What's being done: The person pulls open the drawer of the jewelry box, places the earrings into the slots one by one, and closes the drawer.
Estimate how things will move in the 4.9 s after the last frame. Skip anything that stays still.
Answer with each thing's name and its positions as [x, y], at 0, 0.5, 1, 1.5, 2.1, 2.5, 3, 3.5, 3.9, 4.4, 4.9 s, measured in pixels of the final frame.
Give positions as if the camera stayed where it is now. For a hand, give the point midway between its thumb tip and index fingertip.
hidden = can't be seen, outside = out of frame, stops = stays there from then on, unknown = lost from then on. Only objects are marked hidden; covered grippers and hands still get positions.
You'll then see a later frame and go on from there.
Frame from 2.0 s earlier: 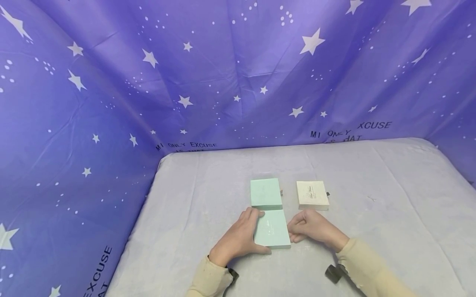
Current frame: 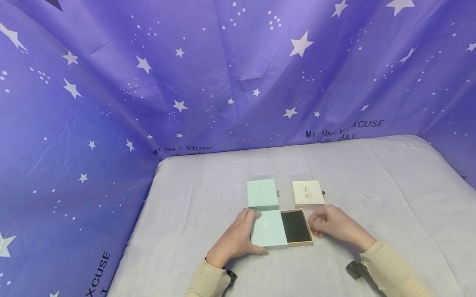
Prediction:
right hand: [319, 229] [322, 221] [337, 209] [353, 200] [364, 197] [368, 196] [372, 195] [372, 196] [370, 195] [369, 194] [362, 195]

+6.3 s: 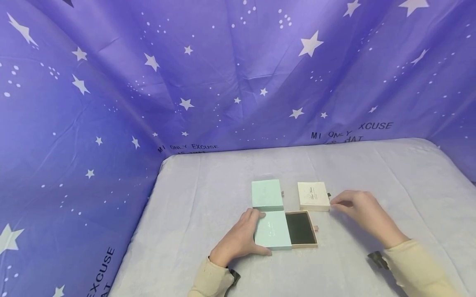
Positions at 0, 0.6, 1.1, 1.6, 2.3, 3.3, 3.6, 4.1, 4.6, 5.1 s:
small silver earring: [331, 204] [314, 217] [304, 223] [298, 228] stops
right hand: [339, 208] [323, 220] [311, 227] [309, 235] [312, 234] [321, 218] [337, 212] [356, 203] [366, 203] [372, 205]

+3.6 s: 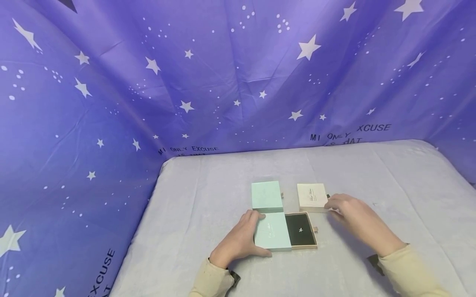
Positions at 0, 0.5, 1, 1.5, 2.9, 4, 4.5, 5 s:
right hand: [336, 213] [355, 204] [365, 204] [371, 206] [377, 206] [383, 210] [382, 213] [374, 207]

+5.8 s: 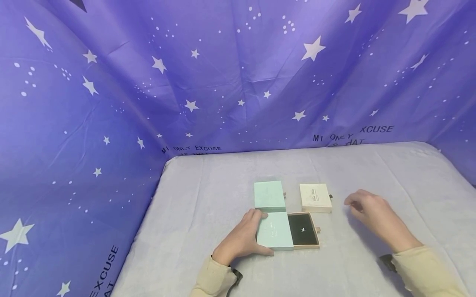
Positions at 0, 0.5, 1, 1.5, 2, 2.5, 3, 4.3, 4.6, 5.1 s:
small silver earring: [345, 204] [328, 210] [306, 217] [296, 223] [291, 226] [291, 227] stops
right hand: [356, 208] [336, 214] [315, 221] [306, 227] [301, 229] [299, 230] [297, 230] [303, 224] [312, 219] [323, 224]

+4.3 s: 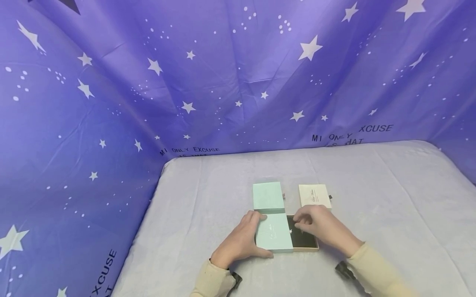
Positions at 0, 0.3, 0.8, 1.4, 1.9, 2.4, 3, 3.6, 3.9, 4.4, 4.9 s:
right hand: [302, 226] [311, 220] [322, 226] [322, 232] [321, 234] [318, 233] [302, 234] [297, 230] [296, 222] [290, 232] [289, 233]

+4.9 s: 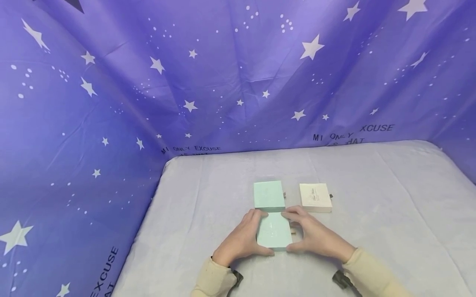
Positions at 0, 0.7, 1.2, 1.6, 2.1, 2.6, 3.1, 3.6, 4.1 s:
mint green jewelry box with drawer: [275, 231] [274, 227] [275, 223] [268, 220] [251, 212] [239, 206] [231, 204] stops
left hand: [278, 234] [278, 230] [278, 227] [271, 222] [255, 214] [243, 209] [235, 206] stops
right hand: [290, 231] [290, 228] [291, 224] [283, 221] [266, 213] [254, 208] [248, 208] [245, 208] [242, 207]

